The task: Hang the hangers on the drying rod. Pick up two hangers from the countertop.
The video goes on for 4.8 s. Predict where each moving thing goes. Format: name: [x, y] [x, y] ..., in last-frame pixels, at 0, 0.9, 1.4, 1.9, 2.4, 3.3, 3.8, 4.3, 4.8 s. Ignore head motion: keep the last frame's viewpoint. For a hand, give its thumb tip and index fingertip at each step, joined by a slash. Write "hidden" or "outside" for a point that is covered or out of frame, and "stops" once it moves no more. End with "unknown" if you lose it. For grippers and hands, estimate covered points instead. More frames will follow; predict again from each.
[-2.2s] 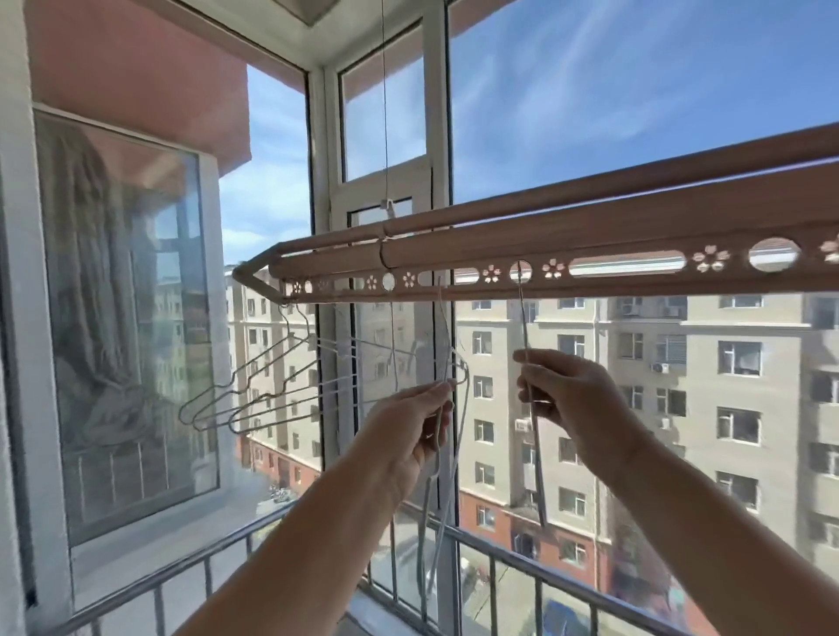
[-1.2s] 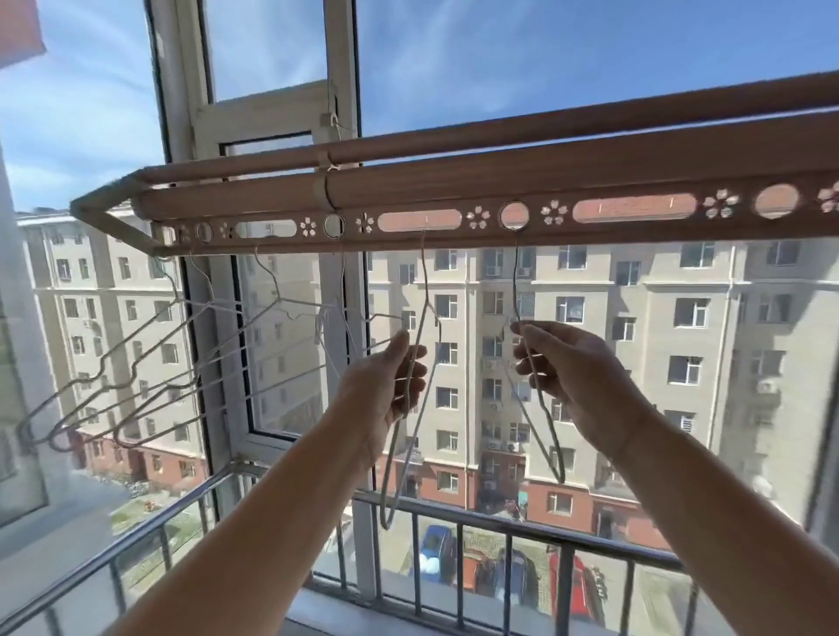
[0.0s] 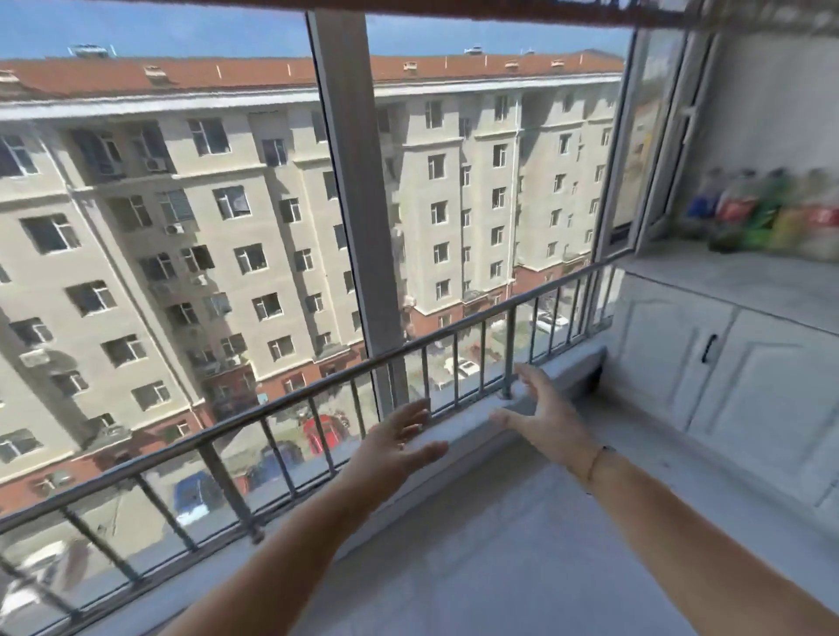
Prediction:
pale pink wire hanger: hidden hidden hidden [732, 281] [732, 281] [732, 281] [735, 278] [751, 272] [768, 270]
pale blue wire hanger: hidden hidden hidden [833, 306] [833, 306] [833, 306] [829, 306] outside outside
left hand: [448, 446]/[435, 397] [834, 340]/[815, 315] outside/[838, 272] outside outside [737, 262]/[737, 264] [734, 260]/[735, 262] [751, 246]/[757, 249] [779, 243]/[788, 245]
right hand: [487, 407]/[508, 359] outside outside outside outside outside outside outside outside

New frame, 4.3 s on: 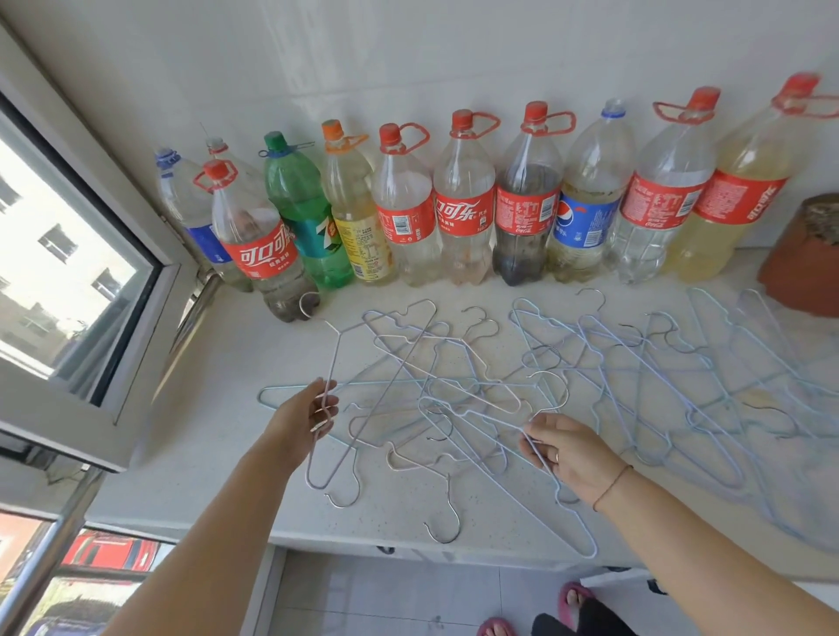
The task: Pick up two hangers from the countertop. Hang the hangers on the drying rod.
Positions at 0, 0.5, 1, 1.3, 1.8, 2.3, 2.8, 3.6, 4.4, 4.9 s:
pale pink wire hanger: [361, 393] [383, 382] [402, 401] [431, 486] outside hidden hidden hidden hidden hidden
pale blue wire hanger: [518, 472] [533, 459] [527, 407] [531, 422] outside hidden hidden hidden hidden hidden
left hand: [323, 381]/[337, 386] [364, 354]/[381, 358] [390, 361]/[406, 342] [428, 441]/[436, 411] unknown
right hand: [523, 426]/[528, 427] [521, 431]/[515, 435] [506, 368]/[493, 357] [514, 394]/[492, 378] outside unknown

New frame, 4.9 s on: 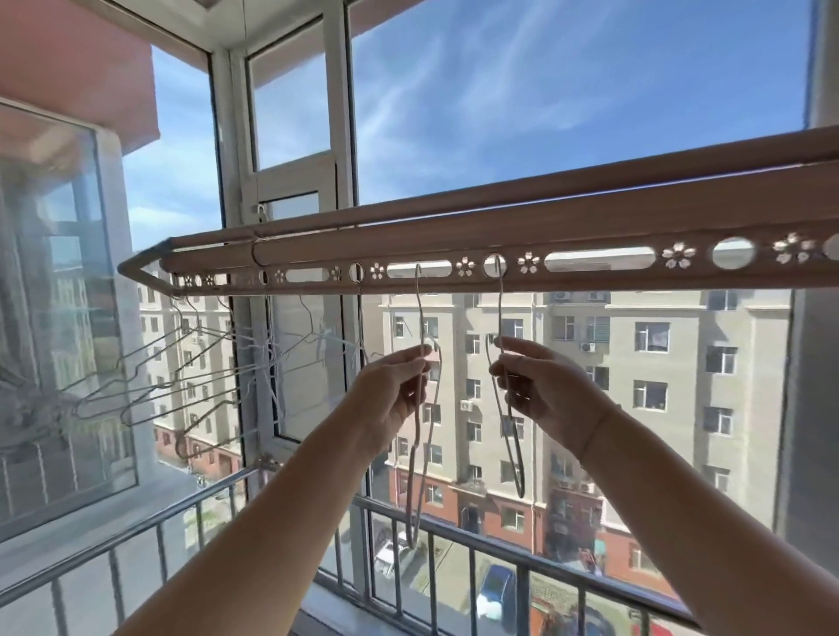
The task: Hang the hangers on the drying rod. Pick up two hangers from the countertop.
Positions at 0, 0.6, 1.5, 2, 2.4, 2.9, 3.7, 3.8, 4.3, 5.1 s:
pale blue wire hanger: [505, 393] [509, 415] [501, 418] hidden hidden hidden hidden hidden hidden hidden
left hand: [423, 368]/[437, 356] [414, 370]/[431, 371] [551, 608]/[562, 598] outside unknown
right hand: [498, 358]/[486, 339] [500, 371]/[491, 362] [630, 557]/[625, 534] outside unknown

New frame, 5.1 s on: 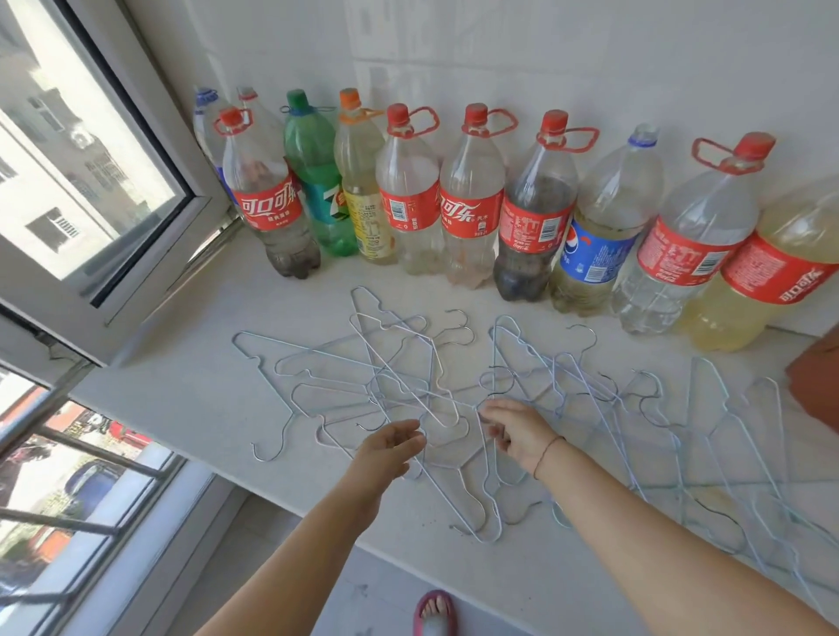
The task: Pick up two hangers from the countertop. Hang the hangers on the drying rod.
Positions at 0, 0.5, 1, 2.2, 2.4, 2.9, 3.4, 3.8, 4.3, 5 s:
pale blue wire hanger: [456, 472] [448, 463] [462, 470] [409, 568] outside outside hidden hidden hidden hidden
long light blue wire hanger: [577, 407] [577, 407] [577, 452] [561, 478] [535, 504] outside hidden hidden hidden hidden
left hand: [428, 440]/[425, 424] [466, 422]/[474, 420] [465, 422]/[484, 417] [393, 559]/[410, 525] outside/[317, 624] unknown
right hand: [481, 411]/[483, 406] [474, 413]/[459, 404] [580, 496]/[576, 489] [588, 467]/[586, 468] [524, 532]/[515, 531] outside unknown

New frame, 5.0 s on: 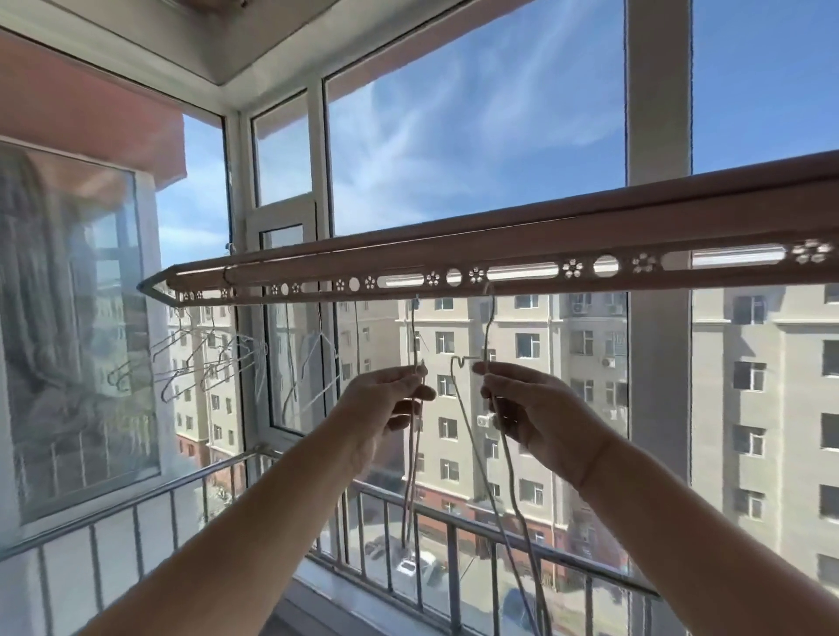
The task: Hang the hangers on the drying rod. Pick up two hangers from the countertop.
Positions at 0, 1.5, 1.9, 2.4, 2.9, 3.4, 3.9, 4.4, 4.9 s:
pale blue wire hanger: [414, 420] [419, 388] [414, 378] [414, 378] hidden hidden hidden hidden hidden
long light blue wire hanger: [501, 466] [390, 390] [390, 390] [390, 390] hidden hidden hidden hidden hidden
left hand: [415, 381]/[428, 374] [392, 354]/[404, 358] [408, 439]/[419, 443] [537, 587]/[553, 561] outside unknown
right hand: [481, 384]/[469, 371] [482, 365]/[471, 364] [500, 452]/[511, 445] [626, 586]/[685, 565] outside unknown

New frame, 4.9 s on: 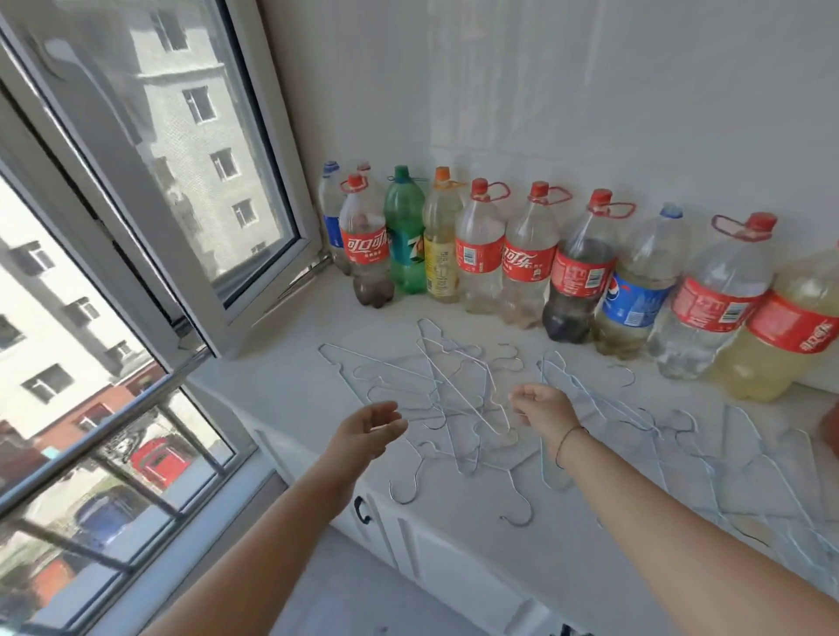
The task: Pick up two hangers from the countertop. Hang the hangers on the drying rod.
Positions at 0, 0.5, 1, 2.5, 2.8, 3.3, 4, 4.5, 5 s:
white wire hanger: [471, 387] [471, 387] [467, 384] [478, 399] [485, 384] [490, 348] [433, 374] [288, 589] hidden
pale pink wire hanger: [439, 443] [439, 443] [439, 443] [422, 403] [434, 371] [434, 342] [380, 398] outside hidden
left hand: [407, 426]/[402, 406] [423, 401]/[412, 395] [410, 426]/[405, 420] [426, 407]/[438, 404] [450, 412]/[450, 369] [462, 357]/[444, 311] [389, 352]/[406, 351] [211, 619]/[230, 622] unknown
right hand: [508, 399]/[509, 394] [489, 370]/[495, 369] [486, 367]/[485, 367] [488, 388]/[479, 386] [488, 369]/[478, 365] [500, 337]/[489, 332] [425, 356]/[412, 354] [233, 580]/[208, 582] unknown

